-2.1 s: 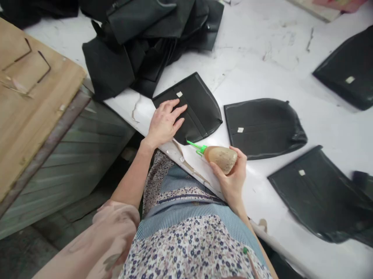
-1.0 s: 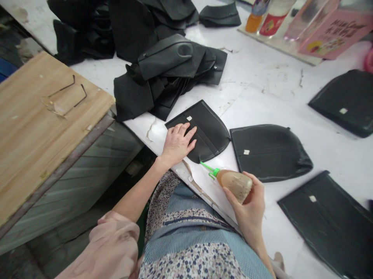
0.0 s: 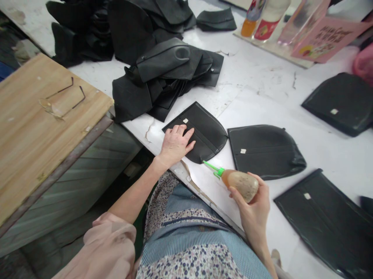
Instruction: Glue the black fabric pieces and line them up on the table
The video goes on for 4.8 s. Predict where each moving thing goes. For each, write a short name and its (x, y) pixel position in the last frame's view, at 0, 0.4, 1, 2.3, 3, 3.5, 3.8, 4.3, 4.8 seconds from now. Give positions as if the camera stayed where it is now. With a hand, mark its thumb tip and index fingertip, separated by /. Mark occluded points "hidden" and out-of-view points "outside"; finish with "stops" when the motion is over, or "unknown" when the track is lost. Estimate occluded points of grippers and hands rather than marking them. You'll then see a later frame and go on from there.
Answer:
glue bottle with green nozzle: (239, 184) (239, 180) (240, 175) (235, 170) (224, 170) (213, 172) (210, 175) (210, 172) (283, 199)
black fabric piece with white sticker: (198, 133) (193, 136) (192, 136) (190, 132) (190, 131) (189, 131) (188, 131) (189, 131) (194, 135)
left hand: (193, 141)/(193, 129) (194, 144)/(186, 139) (192, 144)/(186, 140) (182, 146)/(179, 136) (183, 144)/(180, 135) (180, 144)/(181, 136) (180, 145)/(181, 137) (179, 144)/(181, 137) (177, 141)/(176, 138)

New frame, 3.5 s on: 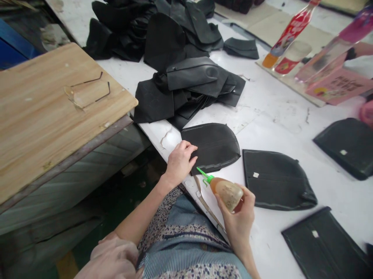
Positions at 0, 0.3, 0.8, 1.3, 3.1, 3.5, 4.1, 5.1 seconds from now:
glue bottle with green nozzle: (226, 193) (224, 195) (224, 193) (299, 237) outside outside outside hidden
black fabric piece with white sticker: (210, 147) (209, 147) (210, 148) (213, 152) outside outside outside hidden
black fabric piece with white sticker: (277, 180) (277, 180) (277, 180) (277, 180) outside outside stops
black fabric piece with white sticker: (326, 250) (326, 250) (326, 250) (326, 250) (326, 250) (326, 250) (325, 267) outside
left hand: (194, 157)/(197, 149) (194, 157)/(196, 149) (193, 156)/(196, 149) (193, 154)/(191, 149) outside (342, 189)/(334, 185) (301, 217)/(299, 215) outside
right hand: (219, 194)/(237, 186) (216, 197)/(234, 187) (219, 195)/(231, 187) (321, 244)/(290, 224) outside outside outside unknown

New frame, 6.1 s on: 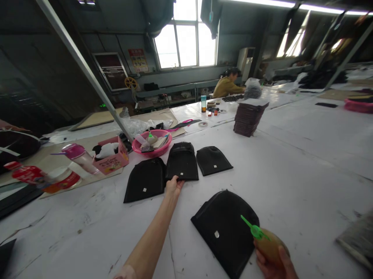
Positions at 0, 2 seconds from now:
black fabric piece with white sticker: (225, 229) (218, 163)
left hand: (177, 170)/(177, 171) (210, 168)/(211, 169)

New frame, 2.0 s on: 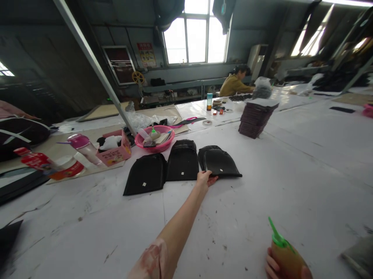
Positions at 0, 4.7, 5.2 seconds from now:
glue bottle with green nozzle: hidden (254, 163) (239, 158)
black fabric piece with white sticker: (220, 163) (216, 153) (216, 153)

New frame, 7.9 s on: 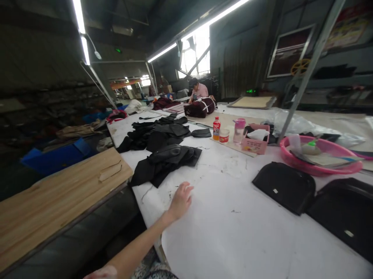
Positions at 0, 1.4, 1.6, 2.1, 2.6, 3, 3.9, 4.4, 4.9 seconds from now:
black fabric piece with white sticker: hidden (199, 211) (198, 217) (201, 213) (184, 202) (183, 203) (188, 203) (187, 202) (157, 202)
left hand: (188, 197)/(194, 189) (182, 235)/(194, 241) (180, 258)/(193, 247) (201, 244)/(205, 239) (159, 181)/(161, 182) (164, 201)/(167, 201) (186, 201)/(192, 204) (186, 196)/(189, 198) (160, 189)/(161, 190)

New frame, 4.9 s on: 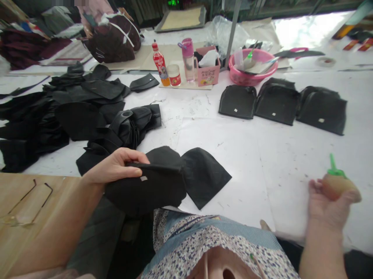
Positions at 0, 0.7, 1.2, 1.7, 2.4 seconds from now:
black fabric piece with white sticker: (149, 183) (167, 170) stops
black fabric piece: (205, 177) (205, 179) (229, 158) (227, 172) (219, 160)
left hand: (143, 170)/(144, 169) (200, 160)/(203, 149) (221, 144)/(216, 150) (218, 171)/(204, 175) (220, 158)/(222, 152)

